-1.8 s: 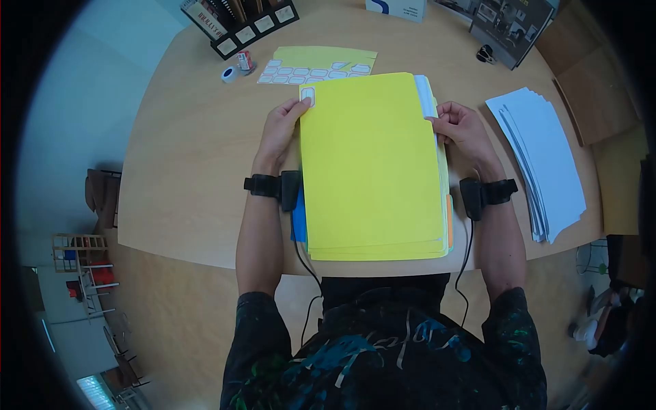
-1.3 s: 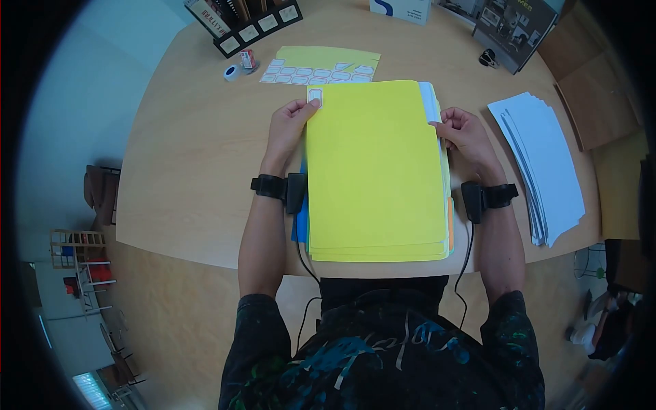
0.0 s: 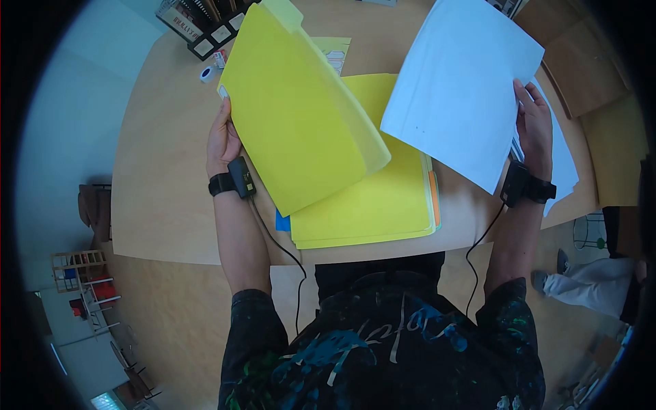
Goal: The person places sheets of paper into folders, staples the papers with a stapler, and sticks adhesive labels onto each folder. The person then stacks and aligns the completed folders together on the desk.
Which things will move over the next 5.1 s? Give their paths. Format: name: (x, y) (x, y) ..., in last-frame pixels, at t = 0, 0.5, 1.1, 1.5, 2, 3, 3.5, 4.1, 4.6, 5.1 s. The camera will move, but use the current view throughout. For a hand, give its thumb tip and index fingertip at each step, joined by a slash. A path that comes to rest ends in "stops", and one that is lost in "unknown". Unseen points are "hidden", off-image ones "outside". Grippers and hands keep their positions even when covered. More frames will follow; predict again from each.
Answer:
yellow folder with white label: (297, 111) (293, 114) (328, 146) (341, 147) (330, 159) (357, 149) (346, 149) (357, 139) (382, 146) (388, 149)
stack of colored folders: (361, 174) (361, 174) (361, 174) (361, 174) (361, 174) (361, 174) (346, 158) (358, 145) (382, 152) (388, 154)
white paper sheets: (461, 90) (530, 125) (541, 134) stops
sheet of adhesive labels: (328, 54) (328, 54) (328, 54) (328, 54) (328, 54) (328, 54) (328, 54) (328, 54) (328, 54) (291, 55)
left hand: (225, 101)/(239, 91) (225, 101)/(239, 91) (262, 99)/(269, 105) (276, 99)/(279, 109) (251, 105)/(265, 101) (300, 102)/(290, 101) (292, 107)/(287, 123) (316, 113)/(317, 100) (339, 109)/(338, 113) (299, 78)/(289, 63)
right hand: (517, 82)/(512, 81) (554, 95)/(552, 91) (415, 105)/(416, 100) (394, 112)/(387, 106) (354, 161)/(321, 111) (397, 168)/(427, 123) (385, 173)/(415, 127) (416, 129)/(444, 101) (419, 134)/(422, 117) (424, 133)/(428, 116)

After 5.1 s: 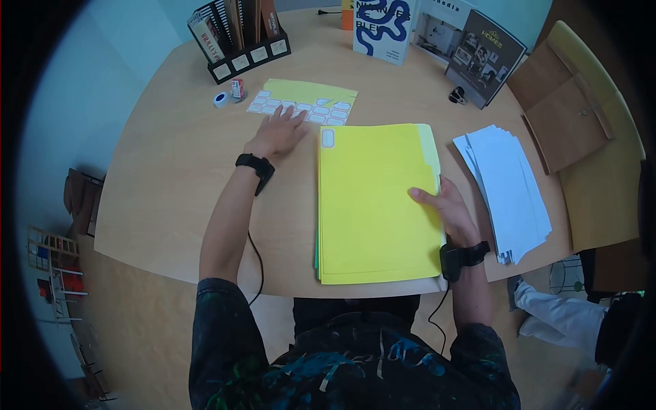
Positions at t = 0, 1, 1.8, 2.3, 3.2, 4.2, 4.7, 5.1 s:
yellow folder with white label: (379, 201) (373, 202) (374, 202) (374, 202) (374, 202) (370, 196) (388, 200) (317, 207)
small black stapler: (457, 96) (457, 96) (457, 96) (455, 94) (431, 117) stops
left hand: (308, 125)/(300, 108) (330, 143)/(323, 126) (326, 147)/(323, 125) (326, 144)/(321, 125) (326, 145)/(320, 121) (317, 134)/(315, 119) (322, 130)/(326, 121) (309, 124)/(317, 118)
right hand: (413, 190)/(417, 174) (406, 197)/(425, 188) (457, 167)/(465, 159) (454, 98)/(458, 87) (427, 123)/(432, 114) (432, 154)/(421, 159) (433, 155)/(426, 165) (455, 164)/(452, 165)

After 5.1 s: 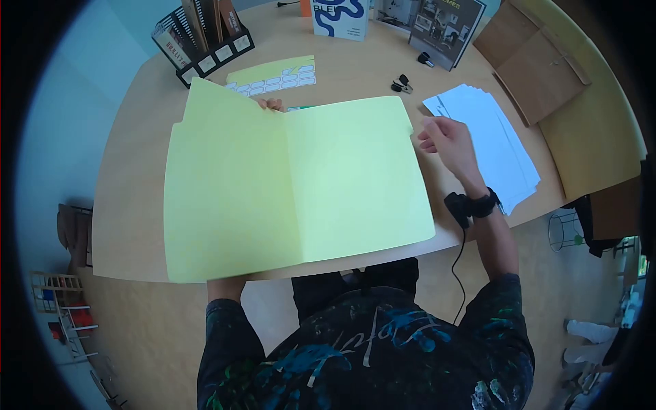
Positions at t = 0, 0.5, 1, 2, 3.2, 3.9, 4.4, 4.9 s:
yellow folder with white label: (297, 184) (293, 184) (293, 185) (290, 185) (356, 179) (354, 178) (295, 193) (298, 192)
white paper sheets: (492, 146) (484, 136) (443, 131) hidden hidden hidden (350, 184) (346, 184)
left hand: (277, 106)/(284, 100) (263, 239)/(264, 228) (247, 198)/(243, 190) (247, 239)/(239, 228) (302, 119)/(295, 108) (285, 110)/(293, 106) (257, 149)/(261, 140) (247, 199)/(250, 189)
right hand: (427, 122)/(425, 124) (473, 150)/(479, 156) (457, 142)/(458, 137) unknown

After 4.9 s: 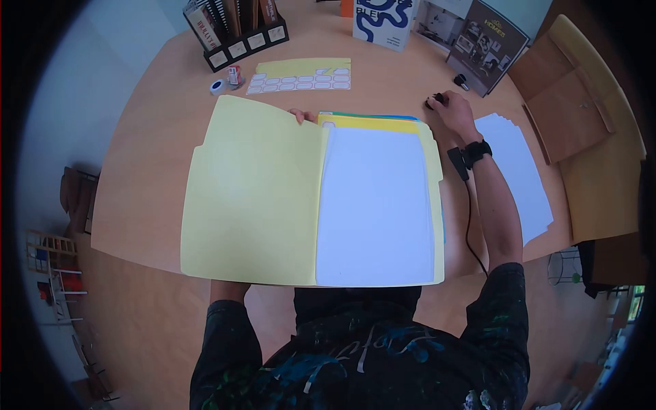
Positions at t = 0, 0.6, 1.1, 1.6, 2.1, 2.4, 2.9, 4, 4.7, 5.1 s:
yellow folder with white label: (318, 200) (319, 201) (318, 201) (318, 201) (319, 202) (319, 200) (292, 200) (381, 195) stops
white paper sheets: (375, 205) (373, 204) (373, 205) (373, 204) (373, 203) (373, 204) (348, 223) hidden hidden hidden
small black stapler: (437, 100) (402, 107) (369, 114) (357, 106) (417, 94) stops
sheet of adhesive labels: (301, 76) (301, 76) (301, 76) (301, 76) (301, 76) (301, 76) (301, 76) (301, 76) (311, 81) (315, 85)
left hand: (265, 200)/(270, 191) (255, 235)/(257, 224) (261, 240)/(262, 227) (264, 241)/(264, 228) (262, 244)/(260, 231) (262, 243)/(258, 229) (266, 232)/(256, 217) (331, 125)/(331, 125) stops
right hand: (429, 101)/(442, 100) (399, 92)/(388, 103) (370, 108)/(367, 110) (353, 114)/(355, 106) (413, 96)/(423, 89) (419, 98)/(428, 87) (386, 180)/(365, 154) (420, 87)/(416, 77) (350, 105)/(343, 95) (347, 89)/(340, 77)

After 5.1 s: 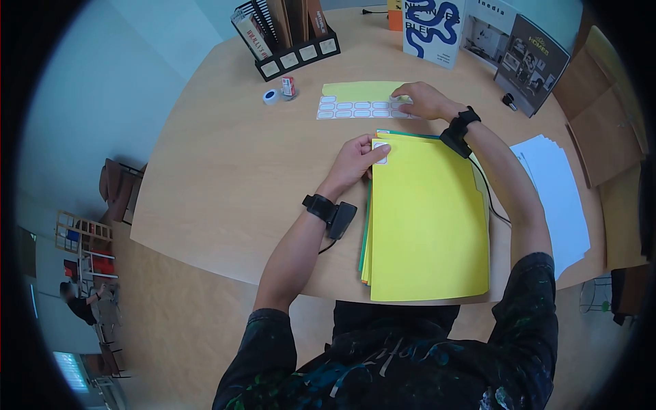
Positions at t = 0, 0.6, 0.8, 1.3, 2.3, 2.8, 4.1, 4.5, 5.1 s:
yellow folder with white label: (429, 218) (426, 217) (425, 219) (425, 223) (300, 202) (255, 265) stops
yellow folder with white label: (439, 151) (439, 151) (439, 151) (439, 151) (439, 151) (427, 211) (368, 204) stops
white paper sheets: hidden hidden hidden hidden (555, 208) (555, 208) (553, 204) (552, 203) (503, 153)
left hand: (388, 145)/(389, 146) (381, 139)/(386, 144) (373, 134)/(383, 144) (385, 144)/(385, 145) (273, 140)/(262, 133) (399, 148)/(398, 132) (312, 248)/(305, 239) (312, 247)/(304, 235) (319, 247)/(309, 232)
right hand: (402, 107)/(394, 94) (394, 123)/(394, 113) (382, 154)/(388, 133) (403, 130)/(407, 129) (454, 168)/(465, 144) (461, 154)/(474, 143) (527, 180)/(535, 178) (530, 177)/(532, 176) (498, 144)/(497, 136)

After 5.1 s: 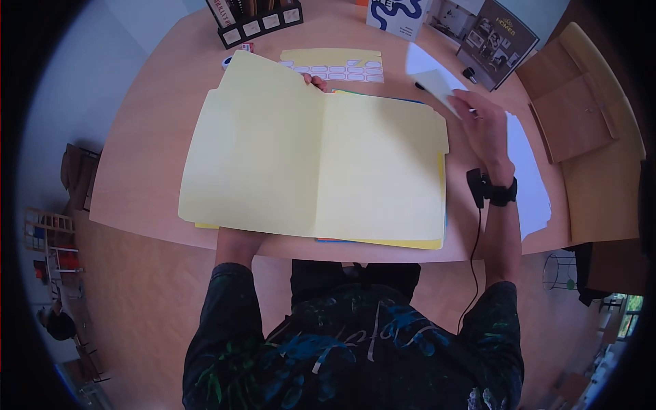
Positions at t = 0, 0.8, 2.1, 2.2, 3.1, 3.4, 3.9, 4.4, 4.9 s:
yellow folder with white label: (320, 162) (317, 158) (318, 160) (319, 161) (319, 161) (321, 163) (320, 162) (356, 156) (385, 172)
white paper sheets: (459, 108) (375, 152) (372, 169) (372, 169) (372, 169) (372, 169) (372, 169) (372, 169) hidden
left hand: (271, 206)/(261, 191) (272, 204)/(263, 190) (270, 205)/(261, 191) (270, 206)/(261, 193) (269, 205)/(261, 192) (267, 204)/(259, 192) (268, 203)/(262, 190) (344, 83)/(335, 78) (345, 99)/(341, 97)
right hand: (454, 101)/(453, 95) (372, 195)/(365, 149) (414, 81)/(427, 78) (413, 81)/(427, 78) (409, 79)/(421, 71) (415, 86)/(424, 77) (419, 108)/(426, 103) (414, 137)/(417, 122) (428, 120)/(422, 111)

